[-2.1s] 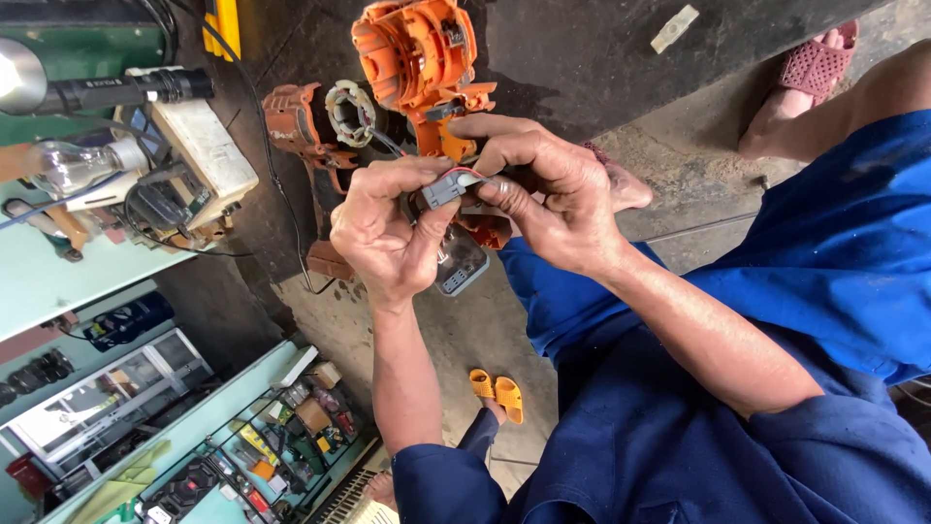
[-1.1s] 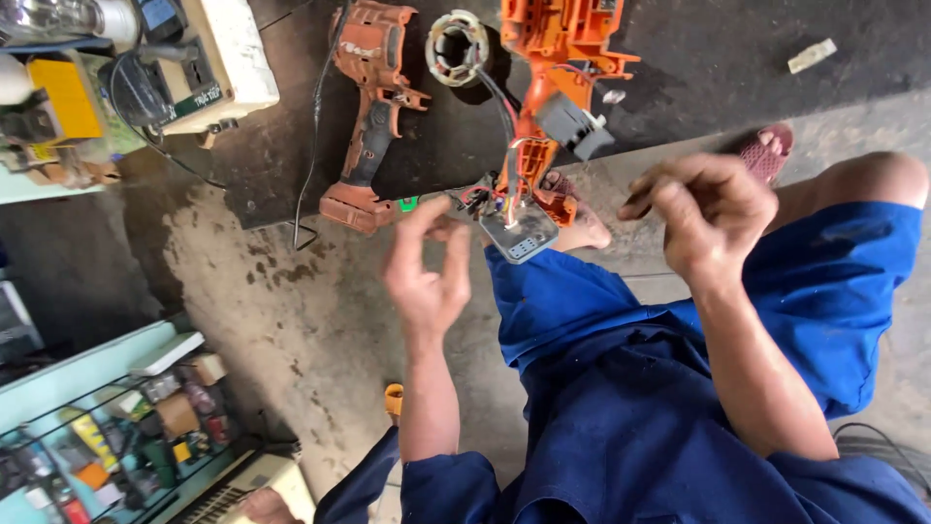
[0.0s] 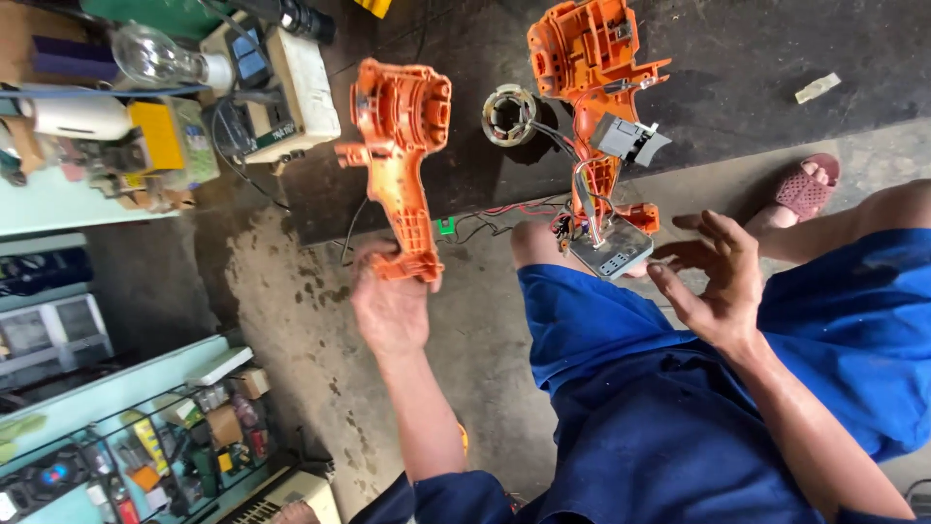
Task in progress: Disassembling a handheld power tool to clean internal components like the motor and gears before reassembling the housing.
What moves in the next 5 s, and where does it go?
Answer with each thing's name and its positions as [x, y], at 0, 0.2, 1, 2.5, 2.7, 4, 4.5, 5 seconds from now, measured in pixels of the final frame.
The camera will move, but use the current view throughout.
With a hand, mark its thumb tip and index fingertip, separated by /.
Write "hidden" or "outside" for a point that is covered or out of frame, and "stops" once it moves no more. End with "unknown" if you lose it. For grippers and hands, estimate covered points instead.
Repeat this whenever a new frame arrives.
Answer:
empty orange housing half: [397, 167] [403, 192] [440, 244] [426, 167] [389, 126] [362, 147] [346, 213] [409, 215]
left hand: [369, 269]/[390, 251] [392, 302]/[404, 279] [424, 363]/[431, 326] [388, 178]/[295, 82] [363, 98]/[275, 32] [344, 108]/[331, 49] [318, 153]/[286, 131] [326, 101]/[341, 127]
right hand: [653, 272]/[709, 215] [661, 280]/[706, 229] [664, 275]/[694, 234] [402, 138]/[436, 173] [371, 84]/[404, 123] [370, 44]/[401, 10] [400, 142]/[416, 106] outside

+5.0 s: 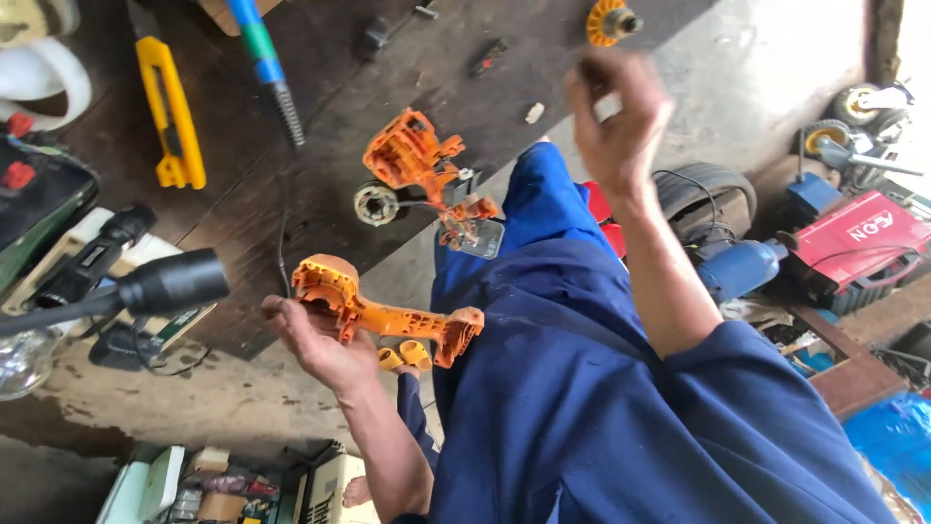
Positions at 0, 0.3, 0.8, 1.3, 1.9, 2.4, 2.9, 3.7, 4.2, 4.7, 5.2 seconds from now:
empty orange housing half: [381, 313] [403, 272] [444, 260] [422, 226] [410, 226] [413, 224] [411, 230] [411, 227] [408, 225] [407, 239] [409, 241]
rotor with yellow fan: [614, 22] [612, 17] [593, 72] [429, 256] [415, 293] [419, 298] [418, 306] [418, 305] [417, 303] [419, 309] [430, 309]
left hand: [291, 303]/[290, 298] [329, 274]/[317, 274] [376, 285]/[357, 229] [421, 317]/[360, 275] [430, 330]/[374, 287] [439, 331]/[384, 290] [456, 336]/[387, 295] [460, 328]/[389, 294] [459, 329]/[386, 291] [461, 347]/[395, 311] [473, 340]/[411, 317]
right hand: [577, 72]/[581, 58] [587, 40]/outside [578, 85]/[576, 65] [413, 292]/[426, 252] [407, 323]/[416, 297] [409, 316]/[416, 296] [407, 319]/[412, 306] [411, 312]/[417, 304] [407, 311]/[414, 301] [409, 319]/[402, 289] [425, 302]/[425, 287]

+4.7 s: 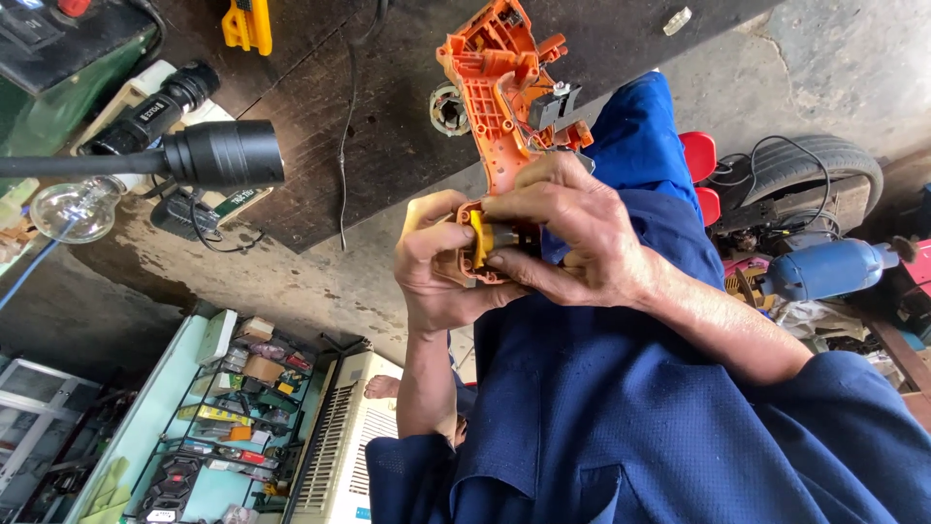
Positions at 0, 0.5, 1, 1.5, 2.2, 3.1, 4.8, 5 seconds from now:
empty orange housing half: [498, 151] [501, 160] [496, 165] [500, 166] [508, 169] [559, 171] [401, 59] [400, 63]
rotor with yellow fan: [492, 237] [504, 242] [506, 243] [502, 242] [505, 240] [510, 262] hidden hidden
left hand: [531, 290]/[468, 234] [547, 286]/[485, 245] [543, 285]/[484, 244] [538, 282]/[479, 237] [527, 266]/[479, 238] [522, 302]/[477, 257] [404, 165]/[349, 125] [400, 166]/[343, 136]
right hand: [487, 247]/[487, 211] [508, 232]/[512, 213] [516, 346]/[488, 196] [492, 289]/[505, 242] [487, 276]/[497, 217] [512, 322]/[512, 263] outside [674, 42]/[694, 3]

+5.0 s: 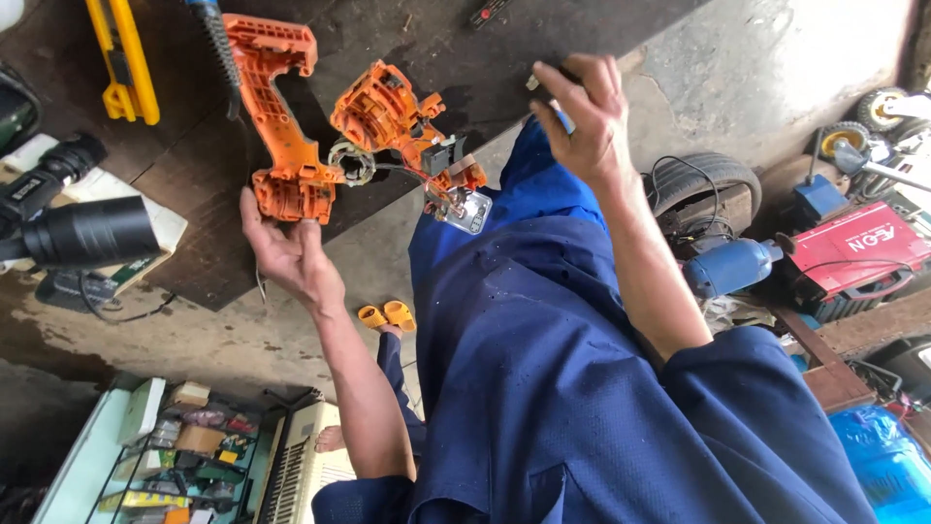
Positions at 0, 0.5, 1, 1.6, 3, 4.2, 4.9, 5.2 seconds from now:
empty orange housing half: [282, 128] [265, 134] [251, 153] stops
grey control board: [464, 210] [464, 210] [464, 210] [461, 214] [456, 212] [440, 216] [452, 207] [456, 209]
left hand: [307, 217]/[243, 194] [323, 226]/[251, 213] [384, 248]/[379, 242] [408, 205]/[404, 186] [377, 171]/[322, 158] [395, 163]/[340, 140] [379, 185]/[349, 156] [366, 184]/[352, 158]
right hand: [533, 96]/[541, 66] [469, 27]/[480, 28] [458, 38]/[466, 49] [480, 155]/[480, 150] [458, 213]/[471, 158] [458, 221]/[466, 152] [460, 220]/[474, 154] [518, 128]/[518, 122]

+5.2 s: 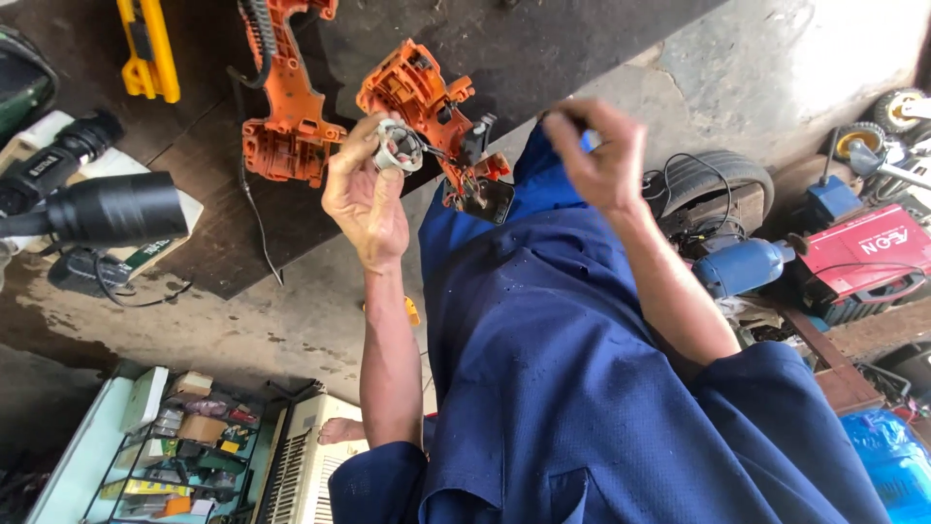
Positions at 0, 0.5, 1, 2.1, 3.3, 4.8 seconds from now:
rotor with yellow fan: hidden hidden hidden [702, 15] [559, 190] [368, 156]
ring-shaped metal stator: [397, 146] [405, 141] [429, 122] [411, 105] [411, 105] [373, 147]
left hand: [396, 167]/[382, 140] [432, 167]/[371, 116] [459, 134]/[408, 97] [565, 124]/[520, 82] [572, 213]/[552, 161] [376, 179]/[332, 153]

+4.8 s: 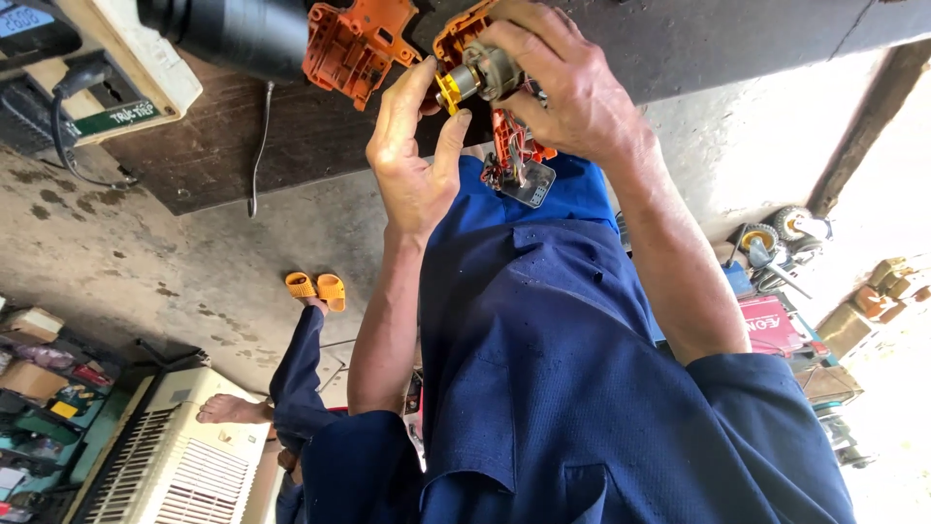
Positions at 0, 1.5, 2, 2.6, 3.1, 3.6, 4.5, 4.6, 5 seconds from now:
orange housing half with wiring: [492, 90] [492, 90] [492, 90] [492, 90] [492, 90] [492, 90] [505, 80] [508, 74] [499, 77]
rotor with yellow fan: [461, 84] [460, 70] [466, 78] [474, 64] [482, 67] [474, 63] [498, 67] [508, 64] [505, 67]
ring-shaped metal stator: [495, 68] [474, 64] [476, 70] [485, 58] [497, 58] [492, 47] [559, 47] [571, 46] [568, 44]
left hand: [464, 111]/[430, 64] [469, 101]/[432, 59] [464, 101]/[431, 62] [468, 95]/[436, 64] [473, 94]/[439, 62] [472, 92]/[440, 60] [507, 85]/[487, 41] [517, 85]/[499, 39] [518, 89]/[492, 38]
right hand: [490, 75]/[489, 28] [501, 68]/[469, 35] [492, 78]/[473, 44] [498, 66]/[487, 37] [515, 70]/[501, 37] [506, 60]/[491, 27] [595, 126]/[601, 116] [573, 133]/[587, 119] [549, 136]/[596, 91]

